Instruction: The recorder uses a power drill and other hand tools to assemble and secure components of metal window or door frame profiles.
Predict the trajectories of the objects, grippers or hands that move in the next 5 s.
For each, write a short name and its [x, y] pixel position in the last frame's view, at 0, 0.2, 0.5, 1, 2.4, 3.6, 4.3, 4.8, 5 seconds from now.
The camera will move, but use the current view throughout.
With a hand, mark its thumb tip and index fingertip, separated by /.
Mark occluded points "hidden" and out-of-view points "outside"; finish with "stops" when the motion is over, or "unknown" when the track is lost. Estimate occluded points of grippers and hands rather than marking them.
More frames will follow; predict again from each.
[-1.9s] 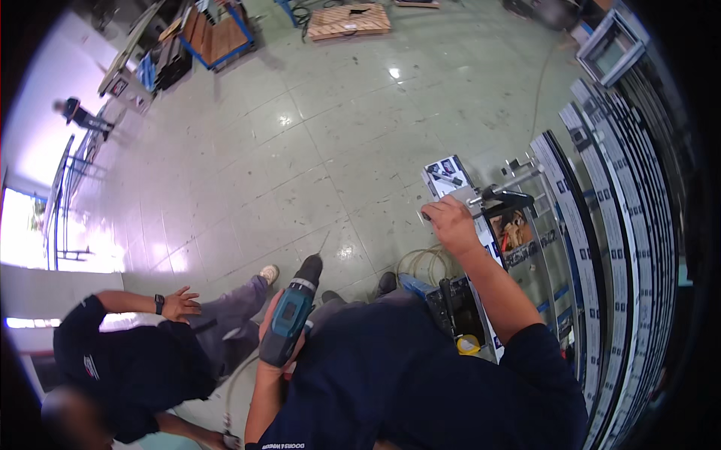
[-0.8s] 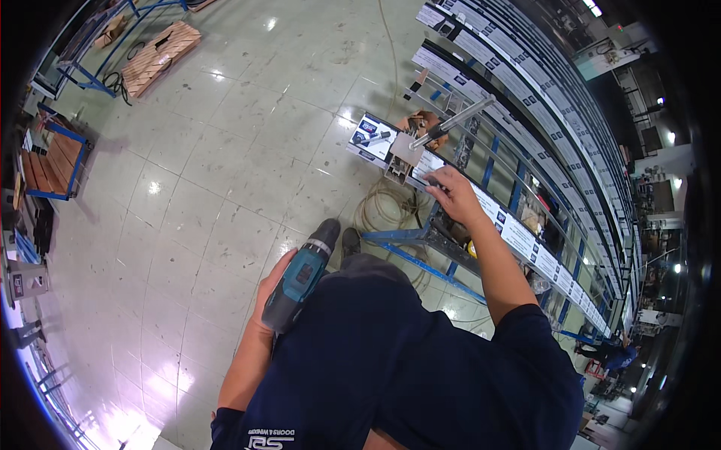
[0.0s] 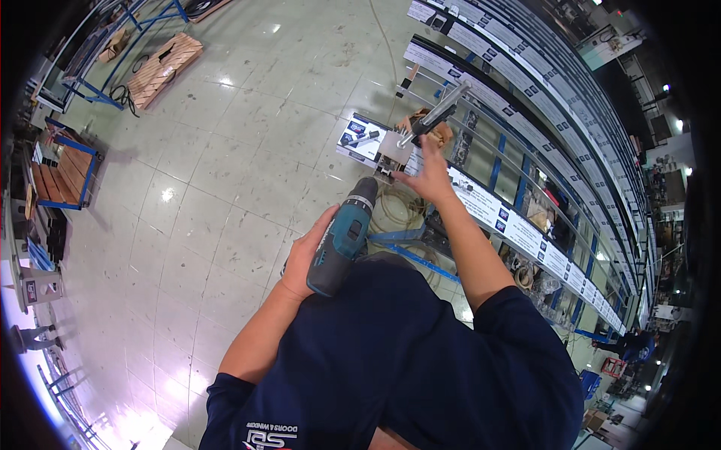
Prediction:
teal and black cordless drill: [342, 238] [345, 238] [351, 233] [354, 226] [354, 216] [360, 211] stops
left hand: [348, 253]/[335, 203] [350, 253]/[338, 202] [352, 248]/[344, 201] [357, 240]/[347, 193] [356, 230]/[349, 184] [358, 222]/[356, 180] stops
right hand: [396, 173]/[423, 135] [386, 174]/[412, 136] [385, 172]/[406, 135] stops

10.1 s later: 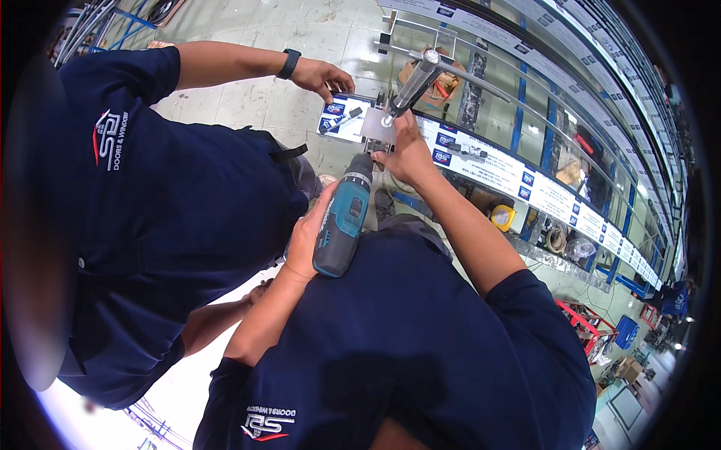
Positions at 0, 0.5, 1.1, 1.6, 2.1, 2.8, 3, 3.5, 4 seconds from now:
teal and black cordless drill: [344, 216] [345, 212] [342, 213] [321, 258] [314, 292] [437, 380] [464, 383] [496, 378] [458, 373]
left hand: [346, 224]/[336, 180] [345, 219]/[337, 176] [343, 221]/[333, 178] [320, 263]/[309, 225] [332, 303]/[303, 269] [444, 379]/[416, 388] [471, 379]/[448, 396] [503, 367]/[484, 389] [461, 370]/[434, 377]
right hand: [374, 157]/[392, 114] [375, 157]/[392, 112] [375, 157]/[391, 112] [379, 156]/[400, 111] [432, 215]/[438, 191] [448, 142]/[447, 111] [442, 136]/[441, 105] [442, 127]/[443, 97] [450, 148]/[455, 123]

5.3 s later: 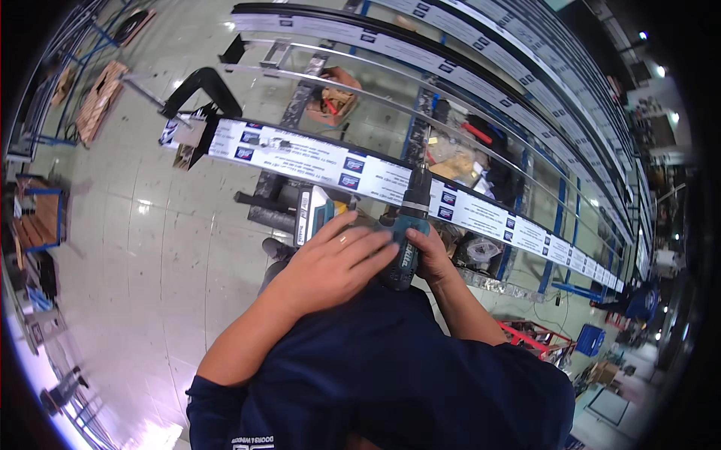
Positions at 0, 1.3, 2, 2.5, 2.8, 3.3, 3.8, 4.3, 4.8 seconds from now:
teal and black cordless drill: [408, 231] [465, 165] [468, 169] [458, 151] [462, 164] stops
left hand: [362, 263]/[389, 241] [285, 211]/[288, 190] [282, 216]/[281, 195] [268, 243]/[261, 228] [262, 268]/[253, 255] [255, 308]/[247, 304] stops
right hand: [408, 229]/[398, 216] [495, 164]/[487, 169] [491, 167]/[486, 177] [460, 127]/[468, 120] [353, 140]/[356, 124] [301, 161]/[304, 127] [295, 168]/[301, 128] stops

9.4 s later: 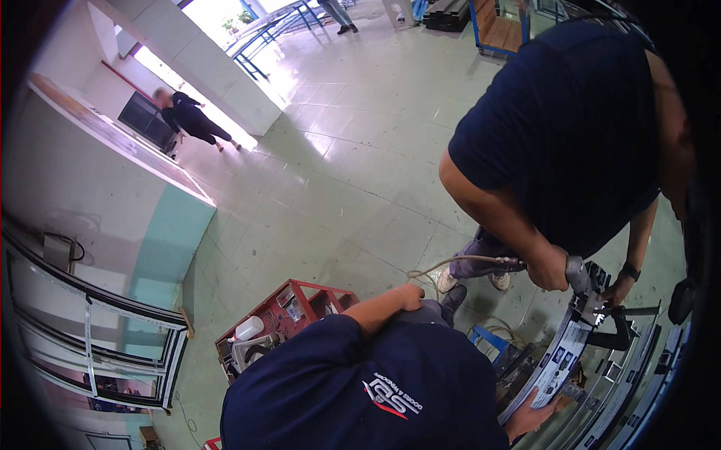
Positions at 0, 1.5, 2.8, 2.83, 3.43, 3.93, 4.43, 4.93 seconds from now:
left hand: [420, 306]/[420, 298] [427, 296]/[430, 287] [426, 295]/[428, 287] [426, 296]/[428, 287] [426, 296]/[429, 287] [440, 299]/[441, 291] [438, 297]/[439, 289] [435, 296]/[437, 287]

